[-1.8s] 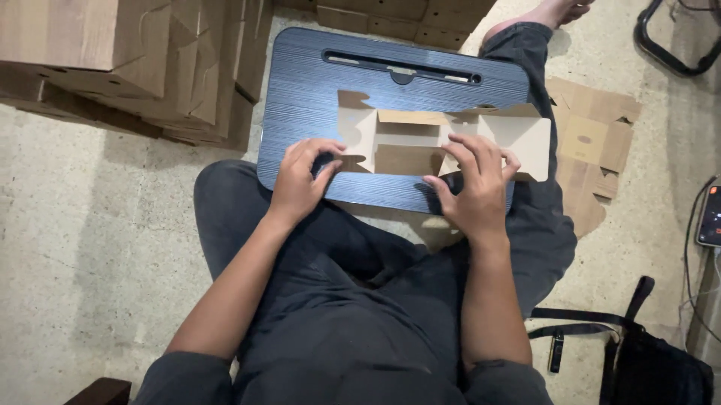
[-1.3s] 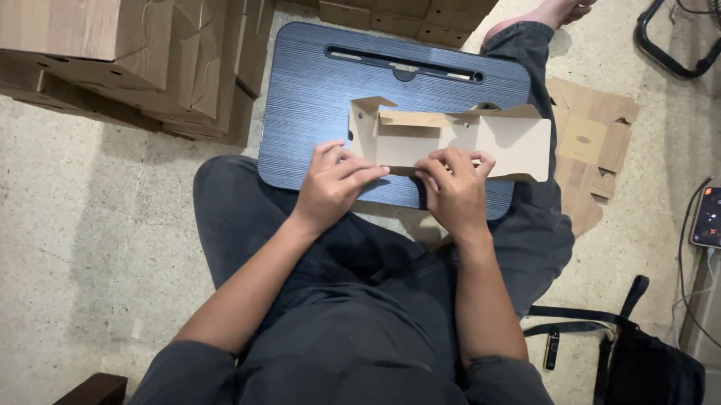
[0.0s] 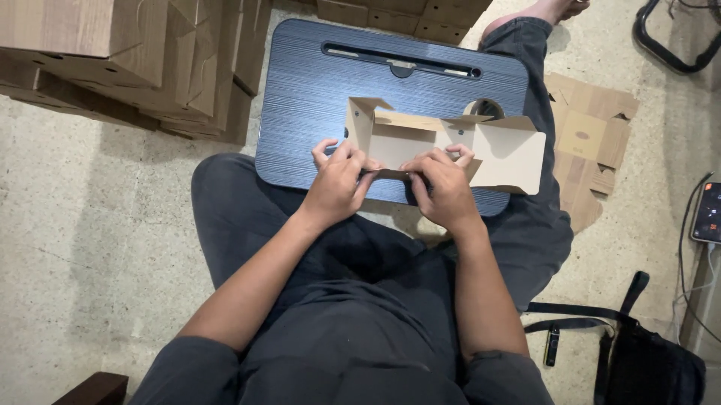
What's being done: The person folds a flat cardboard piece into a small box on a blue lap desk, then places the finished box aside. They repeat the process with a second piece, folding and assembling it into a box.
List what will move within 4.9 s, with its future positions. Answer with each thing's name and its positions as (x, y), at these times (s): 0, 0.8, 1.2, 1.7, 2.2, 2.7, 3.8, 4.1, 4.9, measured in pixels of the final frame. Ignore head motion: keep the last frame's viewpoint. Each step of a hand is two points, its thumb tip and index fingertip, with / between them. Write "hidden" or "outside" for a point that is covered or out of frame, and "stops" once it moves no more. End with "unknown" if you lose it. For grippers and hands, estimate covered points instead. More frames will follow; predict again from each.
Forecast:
left hand: (377, 169)/(374, 168) (386, 168)/(376, 165) (378, 165)/(379, 152) (335, 165)/(337, 158) (370, 157)/(370, 158) (380, 153)/(376, 154) (390, 155)/(387, 157) (389, 152)/(388, 157) (390, 160)/(387, 163)
right hand: (412, 171)/(406, 172) (411, 164)/(404, 165) (416, 158)/(407, 159) stops

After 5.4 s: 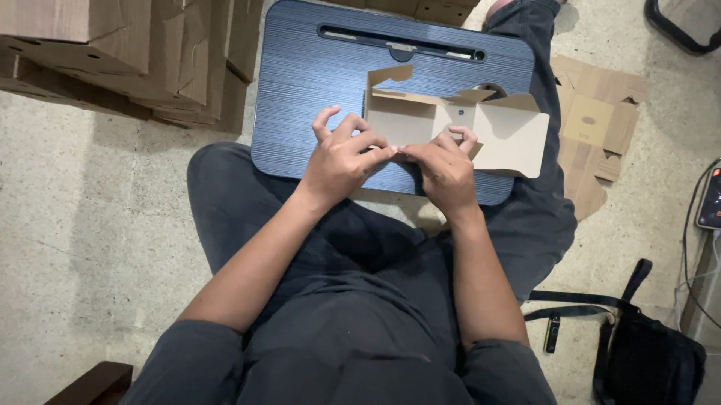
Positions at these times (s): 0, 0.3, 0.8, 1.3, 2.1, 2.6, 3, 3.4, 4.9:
wood-patterned folding cardboard box: (442, 125) (432, 121) (434, 117) (434, 111) (434, 111) (431, 110) (430, 108) (431, 108) (385, 106)
left hand: (393, 146)/(389, 157) (382, 138)/(380, 152) (382, 135)/(381, 141) (380, 140)/(385, 147) (382, 141)/(387, 149) (385, 143)/(388, 149) (386, 140)/(387, 148) (389, 144)/(385, 156) (369, 149)/(387, 131)
right hand: (412, 145)/(402, 150) (415, 150)/(427, 129) (432, 156)/(433, 156) (427, 145)/(422, 149) (418, 142)/(410, 146) (420, 141)/(405, 146) (412, 146)/(396, 147) (402, 147)/(399, 151) (450, 124)/(436, 123)

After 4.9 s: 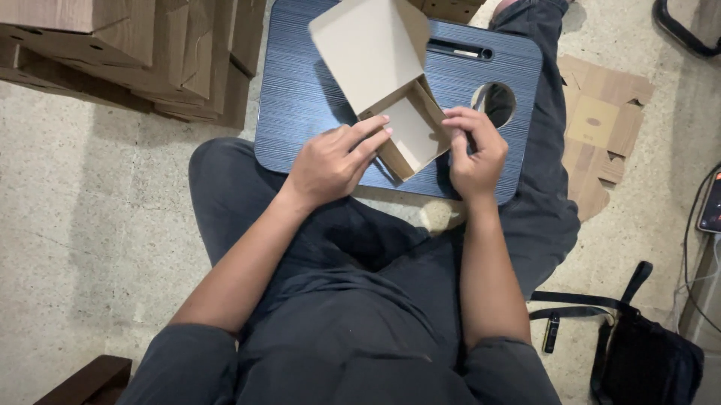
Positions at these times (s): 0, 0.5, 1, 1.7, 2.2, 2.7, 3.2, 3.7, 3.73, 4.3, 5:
left hand: (375, 148)/(394, 129) (389, 144)/(389, 141) (397, 141)/(396, 137) (396, 140)/(394, 136) (394, 140)/(391, 139) (398, 142)/(394, 142) (386, 140)/(384, 138) (392, 140)/(388, 141) (393, 140)/(390, 142) (403, 147)/(404, 146) (370, 160)/(375, 130)
right hand: (458, 123)/(442, 121) (451, 140)/(450, 122) (422, 139)/(424, 147) (427, 136)/(445, 141) (430, 135)/(433, 142) (424, 138)/(418, 148) (426, 137)/(423, 150) (423, 137)/(424, 152) (422, 137)/(424, 152) (423, 138)/(423, 151) (467, 131)/(444, 123)

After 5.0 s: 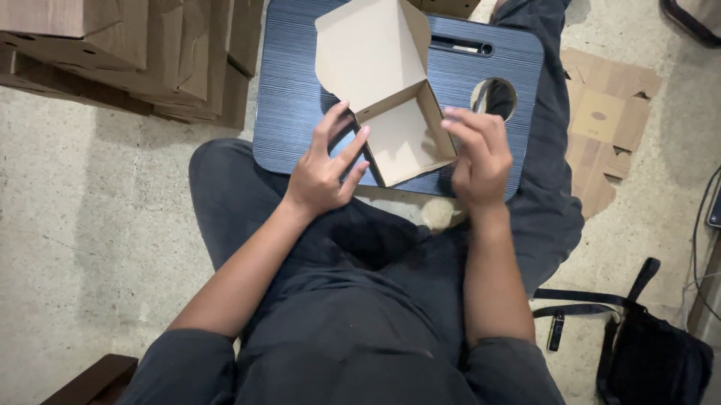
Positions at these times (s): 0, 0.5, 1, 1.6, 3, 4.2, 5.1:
wood-patterned folding cardboard box: (392, 107) (399, 102) (404, 98) (413, 115) (392, 169) (395, 175) (410, 149)
left hand: (367, 159)/(371, 129) (359, 141)/(365, 99) (360, 136)/(369, 92) (412, 193)/(382, 135) (382, 216)/(392, 109) (383, 217)/(399, 114) (383, 165)/(384, 103)
right hand: (464, 129)/(441, 121) (435, 135)/(418, 133) (439, 134)/(417, 123) (432, 145)/(447, 134) (437, 199)/(429, 173) (430, 189)/(434, 155) (415, 202)/(448, 112)

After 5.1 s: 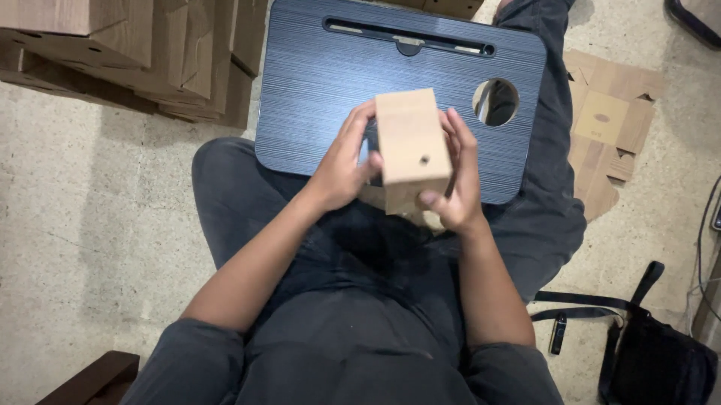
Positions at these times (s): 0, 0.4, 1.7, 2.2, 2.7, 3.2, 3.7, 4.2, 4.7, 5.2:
wood-patterned folding cardboard box: (412, 149) (404, 147) (404, 151) (407, 149) (398, 144) (407, 138) (411, 136) (422, 144) (407, 153) (411, 156)
left hand: (386, 164)/(387, 103) (401, 168)/(358, 91) (391, 149)/(364, 106) (393, 151)/(362, 103) (367, 136)/(366, 112) (388, 117)/(395, 101) (391, 116)/(408, 107) (407, 169)/(384, 96) (397, 172)/(381, 95) (389, 171)/(377, 97)
right hand: (417, 201)/(451, 112) (408, 183)/(460, 106) (426, 161)/(416, 156) (429, 168)/(416, 152) (433, 220)/(460, 127) (435, 193)/(454, 107) (431, 195)/(453, 113) (441, 177)/(458, 103) (435, 172)/(443, 107) (436, 173)/(446, 109)

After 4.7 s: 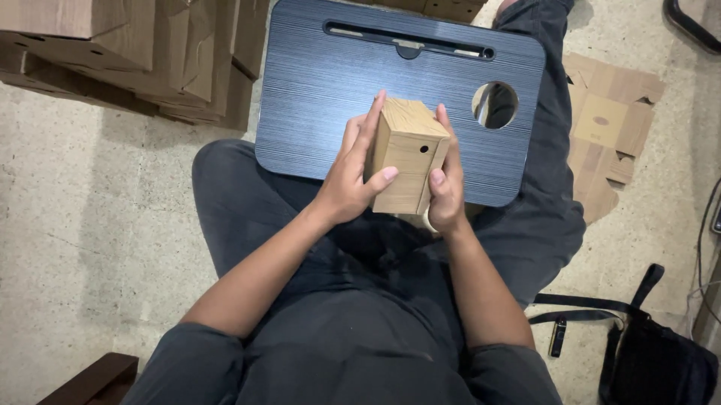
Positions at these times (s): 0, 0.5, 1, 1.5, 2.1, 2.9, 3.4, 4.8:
wood-patterned folding cardboard box: (408, 154) (412, 157) (417, 157) (417, 157) (446, 100) outside outside hidden
left hand: (397, 173)/(381, 96) (389, 173)/(378, 99) (400, 179)/(387, 99) (400, 182)/(386, 99) (398, 166)/(368, 78) (405, 138)/(380, 88) (404, 138)/(380, 90) (411, 139)/(390, 97)
right hand: (435, 173)/(443, 108) (436, 174)/(447, 110) (441, 181)/(447, 110) (449, 182)/(453, 113) (454, 160)/(506, 92) outside outside (571, 84)/(598, 74)

